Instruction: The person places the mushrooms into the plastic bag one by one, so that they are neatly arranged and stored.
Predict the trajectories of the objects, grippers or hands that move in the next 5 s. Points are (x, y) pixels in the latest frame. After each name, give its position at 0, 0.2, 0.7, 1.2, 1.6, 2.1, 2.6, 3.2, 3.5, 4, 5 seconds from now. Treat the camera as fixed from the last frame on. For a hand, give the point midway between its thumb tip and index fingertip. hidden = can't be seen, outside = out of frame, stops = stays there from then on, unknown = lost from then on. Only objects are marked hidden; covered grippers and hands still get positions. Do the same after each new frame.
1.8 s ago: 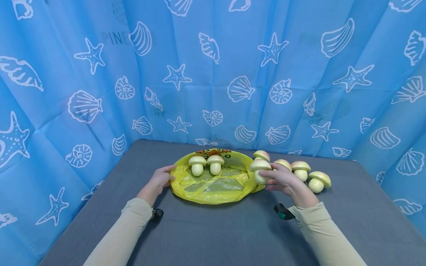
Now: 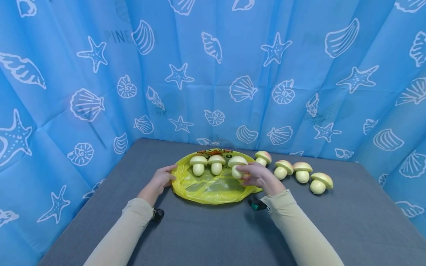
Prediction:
right hand: (242, 167) (241, 168) (242, 169) (240, 172) (241, 173) (240, 172) (244, 173) (255, 168) (263, 166) (275, 165) (299, 165)

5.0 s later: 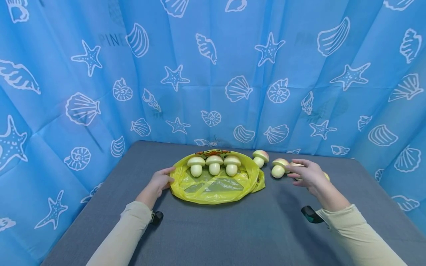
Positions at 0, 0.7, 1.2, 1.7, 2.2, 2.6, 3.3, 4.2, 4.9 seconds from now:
right hand: (295, 163) (312, 164) (320, 166) (322, 170) (325, 173) (324, 175) (323, 176) (325, 176) (319, 175)

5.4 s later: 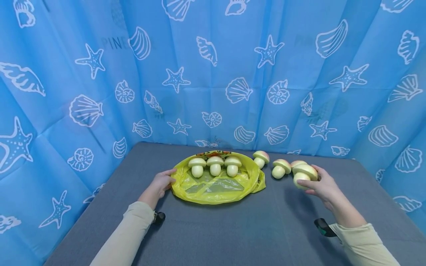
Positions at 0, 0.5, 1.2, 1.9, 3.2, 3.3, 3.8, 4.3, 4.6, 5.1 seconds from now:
cream toy mushroom with pinkish cap: (304, 176) (296, 174) (285, 175) (272, 181) (252, 179) (251, 179) (244, 177) (238, 177) (234, 178) (226, 178)
right hand: (312, 172) (303, 170) (293, 172) (279, 178) (258, 177) (257, 177) (250, 176) (244, 176) (240, 177) (232, 177)

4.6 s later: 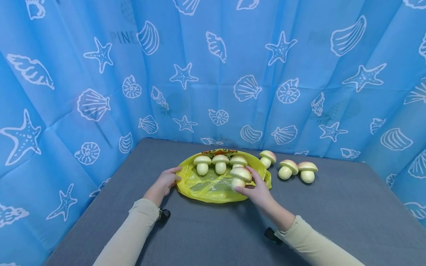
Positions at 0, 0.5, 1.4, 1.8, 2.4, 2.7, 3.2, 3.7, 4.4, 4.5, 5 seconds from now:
cream toy mushroom with pinkish cap: (240, 178) (232, 177) (214, 180) (207, 180) (199, 182) stops
right hand: (246, 177) (238, 176) (220, 178) (212, 179) (204, 181) (203, 182) (203, 182) (205, 181) (218, 180) (222, 179) (235, 175)

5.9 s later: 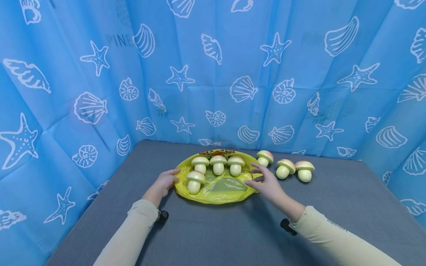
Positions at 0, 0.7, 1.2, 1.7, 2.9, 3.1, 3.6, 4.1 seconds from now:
right hand: (252, 173) (265, 172) (273, 170) (281, 168) (287, 164) stops

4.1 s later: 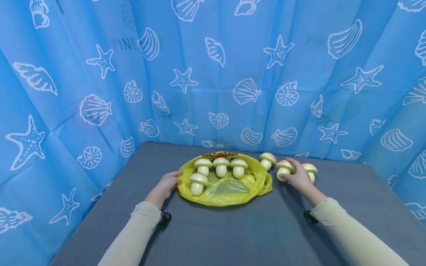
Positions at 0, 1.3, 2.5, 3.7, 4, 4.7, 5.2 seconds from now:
cream toy mushroom with pinkish cap: (284, 171) (277, 171) (252, 173) (230, 182) (224, 187) (214, 191) (216, 189)
right hand: (288, 167) (282, 167) (258, 168) (235, 179) (230, 181) (216, 187) (220, 186)

